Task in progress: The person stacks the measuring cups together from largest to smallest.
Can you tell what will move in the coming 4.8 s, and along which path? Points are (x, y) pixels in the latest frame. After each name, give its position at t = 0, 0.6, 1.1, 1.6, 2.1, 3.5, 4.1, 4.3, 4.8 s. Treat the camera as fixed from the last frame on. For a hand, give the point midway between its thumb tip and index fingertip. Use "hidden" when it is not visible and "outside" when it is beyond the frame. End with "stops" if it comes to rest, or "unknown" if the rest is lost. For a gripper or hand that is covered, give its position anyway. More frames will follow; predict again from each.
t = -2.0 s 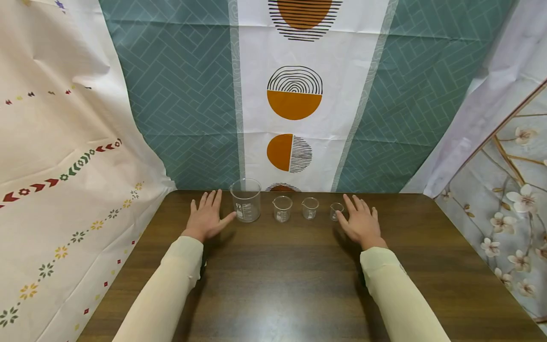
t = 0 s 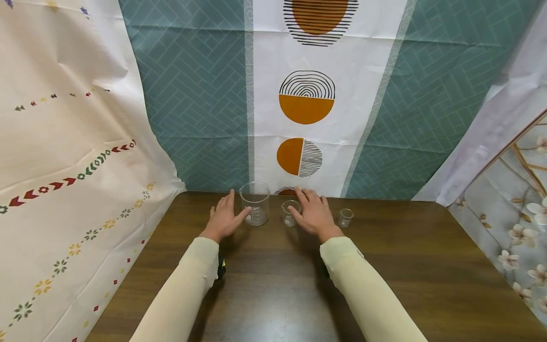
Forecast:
right hand: (289, 197) (278, 198) (271, 199) (266, 198) (263, 198) (258, 196) stops

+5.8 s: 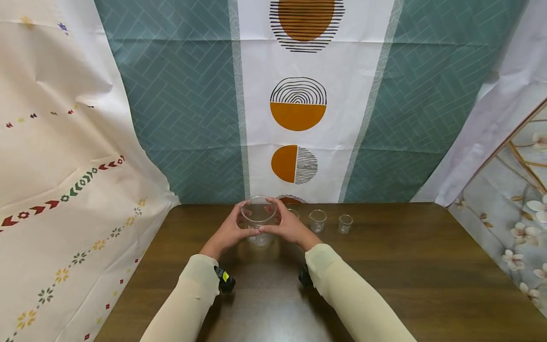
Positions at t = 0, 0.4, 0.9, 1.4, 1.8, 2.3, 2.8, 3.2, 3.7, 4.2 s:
large clear glass beaker: (260, 220) (262, 223) (265, 228) (267, 233) (270, 237) (272, 241) (273, 246) (273, 250) stops
left hand: (251, 216) (254, 219) (258, 224) (260, 229) (263, 232) (267, 235) (268, 241) (269, 243) (268, 247) (269, 248)
right hand: (260, 213) (262, 216) (266, 221) (268, 227) (270, 231) (273, 234) (273, 240) (274, 243) (274, 247) (273, 248)

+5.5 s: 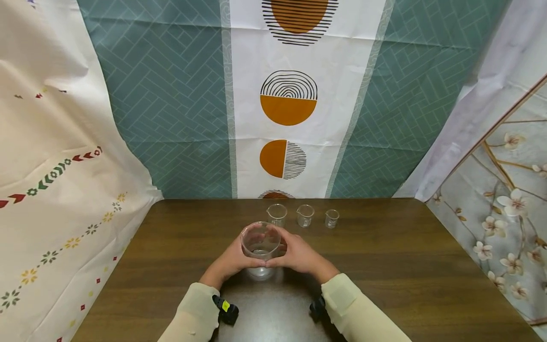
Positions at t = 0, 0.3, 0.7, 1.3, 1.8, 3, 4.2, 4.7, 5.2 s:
right hand: (263, 244) (264, 245) (266, 244) (271, 240) (272, 237) (270, 222) (267, 213) stops

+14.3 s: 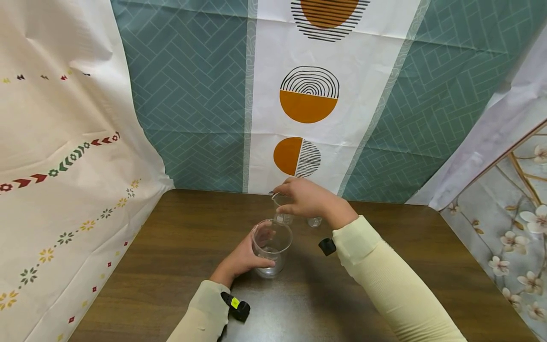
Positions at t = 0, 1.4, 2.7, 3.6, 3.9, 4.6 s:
medium clear glass beaker: (283, 208) (276, 214) (273, 223) (274, 228) (273, 230) (274, 233)
right hand: (272, 203) (265, 209) (263, 219) (263, 224) (264, 226) (264, 229)

